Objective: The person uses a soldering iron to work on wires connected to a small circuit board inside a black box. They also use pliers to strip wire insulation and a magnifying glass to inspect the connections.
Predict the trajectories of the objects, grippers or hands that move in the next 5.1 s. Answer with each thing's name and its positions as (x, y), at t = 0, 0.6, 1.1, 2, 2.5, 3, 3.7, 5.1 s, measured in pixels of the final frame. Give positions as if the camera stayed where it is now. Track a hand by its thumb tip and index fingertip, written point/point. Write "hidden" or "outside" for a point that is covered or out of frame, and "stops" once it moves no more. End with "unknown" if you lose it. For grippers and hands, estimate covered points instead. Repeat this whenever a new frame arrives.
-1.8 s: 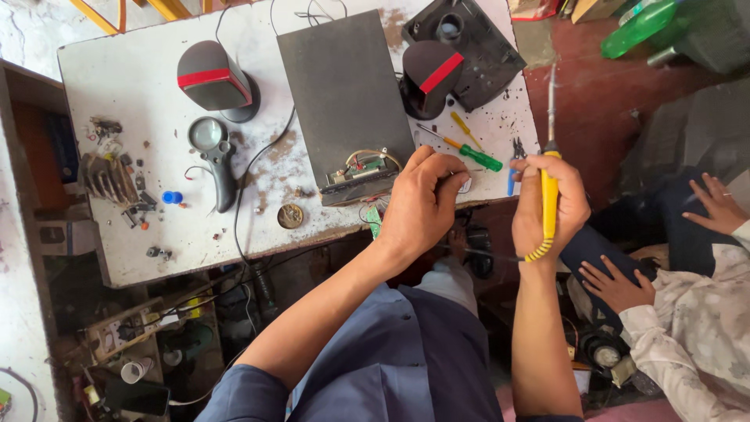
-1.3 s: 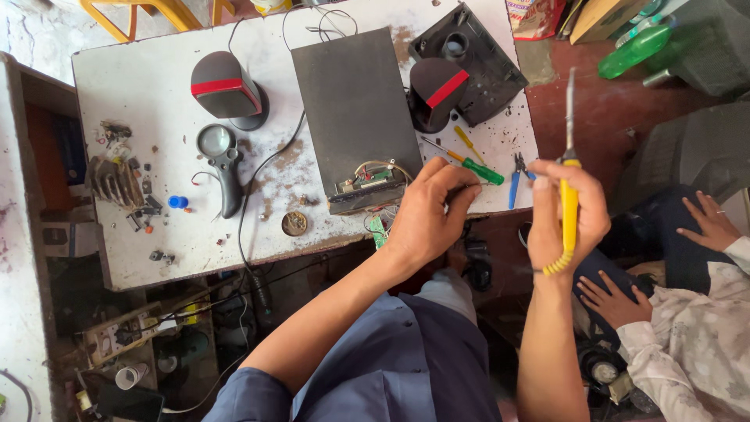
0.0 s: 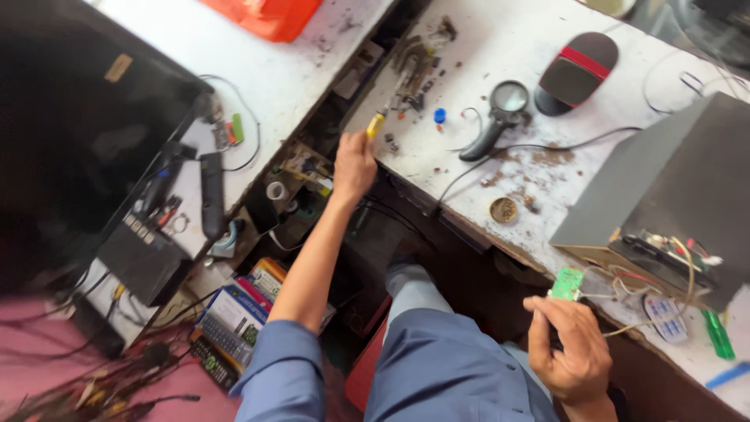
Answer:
yellow soldering iron: (376, 124) (440, 136) stops
thin beige cable: (662, 318) (662, 318) (709, 325) (716, 304) (713, 289) (710, 287) (707, 293) (701, 291)
left hand: (369, 140)/(367, 137) (477, 208)/(489, 191) (655, 352)/(684, 358) outside outside outside outside outside
right hand: (540, 305)/(537, 297) (692, 360)/(705, 354) (700, 369)/(718, 365) outside outside outside outside outside

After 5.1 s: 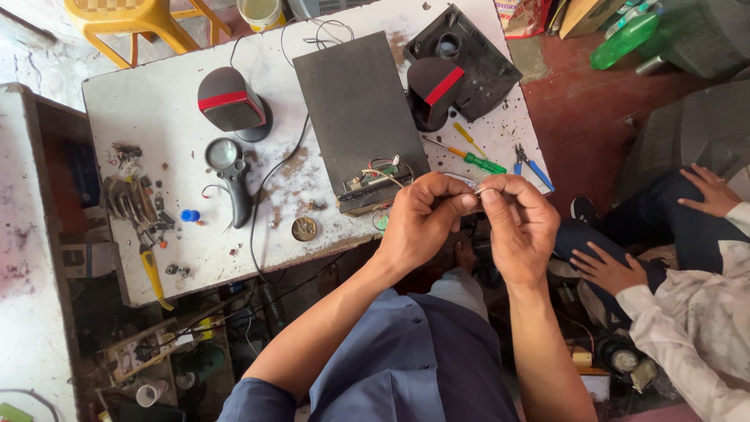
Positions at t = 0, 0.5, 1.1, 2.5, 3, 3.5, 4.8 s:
thin beige cable: (398, 184) (399, 182) (399, 183) (388, 174) stops
left hand: (471, 196)/(471, 197) (470, 198)/(469, 199) (471, 196)/(467, 196) (455, 182)/(456, 188) (454, 181)/(459, 186) (456, 186)/(454, 189) (461, 192)/(452, 193)
right hand: (490, 194)/(485, 186) (490, 194)/(488, 180) (487, 192)/(483, 183) (483, 176)/(479, 166) (477, 178)/(474, 168) (471, 181)/(475, 168) (472, 189)/(474, 184)

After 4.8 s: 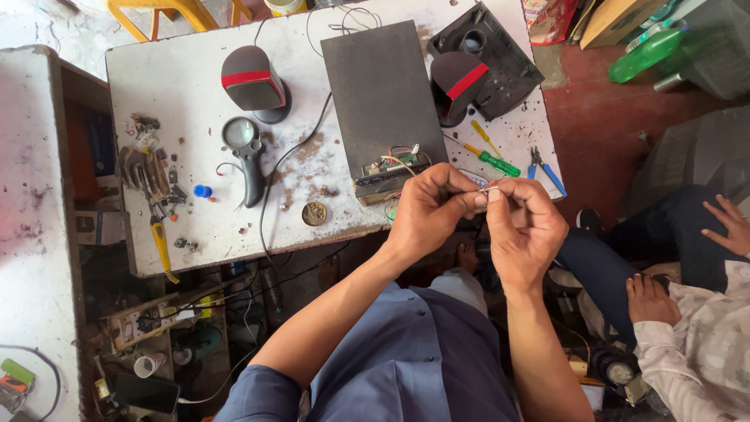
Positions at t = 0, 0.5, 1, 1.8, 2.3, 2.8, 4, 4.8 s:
left hand: (481, 194)/(473, 195) (480, 199)/(472, 198) (479, 200)/(476, 199) (484, 197)/(479, 196) (482, 197)/(474, 195) (482, 199)/(485, 163) (475, 182)/(479, 184) (481, 188)/(482, 186)
right hand: (494, 192)/(497, 187) (497, 199)/(497, 192) (496, 202)/(493, 179) (521, 193)/(509, 163) (490, 194)/(485, 185) (493, 189)/(489, 183) (501, 205)/(516, 187) (506, 205)/(515, 193)

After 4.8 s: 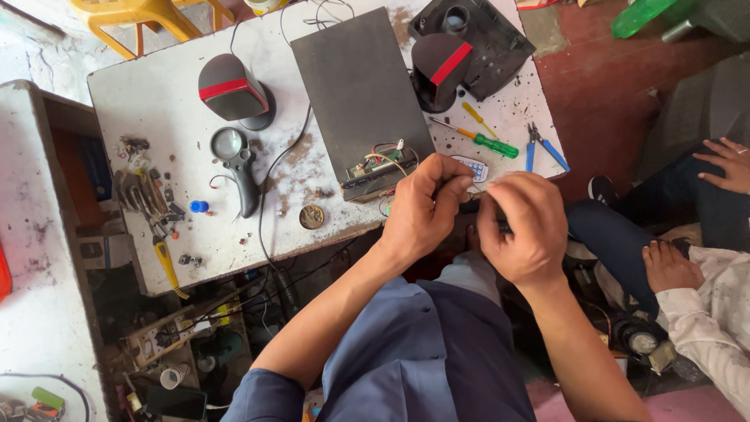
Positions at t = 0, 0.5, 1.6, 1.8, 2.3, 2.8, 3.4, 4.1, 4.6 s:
left hand: (464, 179)/(465, 176) (466, 190)/(470, 184) (467, 181)/(471, 176) (468, 178)/(471, 173) (456, 189)/(456, 167) (458, 192)/(453, 187) (463, 190)/(462, 185) stops
right hand: (490, 194)/(497, 181) (482, 201)/(475, 201) (485, 195)/(498, 175) (480, 187)/(488, 174) (511, 174)/(491, 166) (486, 182)/(474, 179) (481, 190)/(475, 189) (482, 187)/(483, 184) (493, 193)/(494, 182)

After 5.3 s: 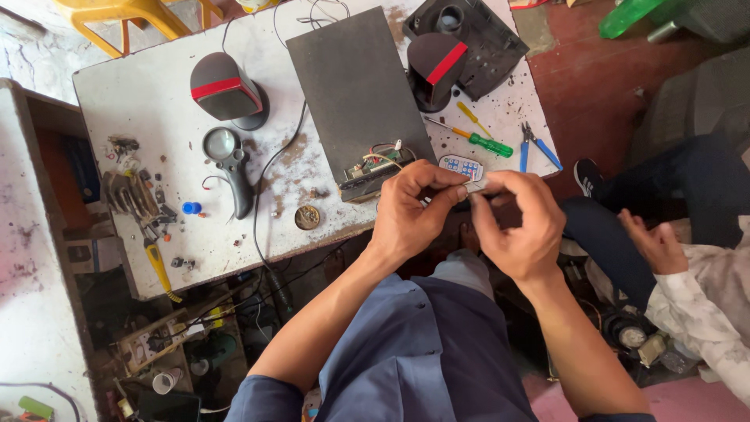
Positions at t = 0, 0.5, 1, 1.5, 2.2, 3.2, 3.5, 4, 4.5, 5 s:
blue-handled cutting pliers: (530, 143) (530, 143) (530, 143) (531, 140) (479, 207) (480, 207) (512, 184) (521, 174) (491, 190) (464, 184)
thin beige cable: (396, 164) (398, 169) (401, 172) (396, 170) (386, 168) (396, 172) (396, 167) (391, 167) (382, 169) (381, 171)
left hand: (460, 191)/(460, 183) (457, 192)/(462, 185) (465, 197)/(467, 180) (460, 183)/(458, 184) (460, 180)/(461, 173) (461, 189)/(464, 185) (459, 188)/(457, 185) (437, 197)/(439, 182) (414, 202)/(421, 181) (400, 200)/(401, 198)
right hand: (486, 194)/(490, 184) (492, 191)/(474, 205) (482, 188)/(482, 183) (516, 166)/(549, 140) (469, 209)/(461, 193) (475, 206)/(463, 203) (502, 182)/(507, 177) (507, 177)/(514, 167) (453, 201)/(475, 182) (422, 195)/(444, 180)

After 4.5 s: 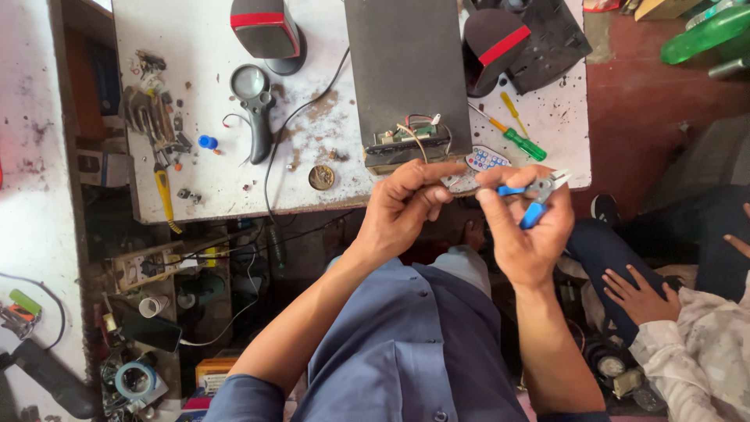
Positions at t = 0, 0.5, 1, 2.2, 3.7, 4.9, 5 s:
blue-handled cutting pliers: (533, 196) (508, 183) (516, 183) (516, 192) (521, 198) (470, 226) (471, 226)
left hand: (447, 191)/(459, 171) (432, 187)/(433, 184) (435, 185)/(437, 182) (439, 201)/(442, 195) (438, 187)/(439, 184) (452, 204)/(458, 198) (453, 205)/(457, 198)
right hand: (487, 199)/(516, 184) (457, 185)/(484, 175) (468, 181)/(490, 171) (467, 193)/(490, 178) (472, 197)/(496, 186) (449, 221)/(456, 220) (449, 220)/(456, 219)

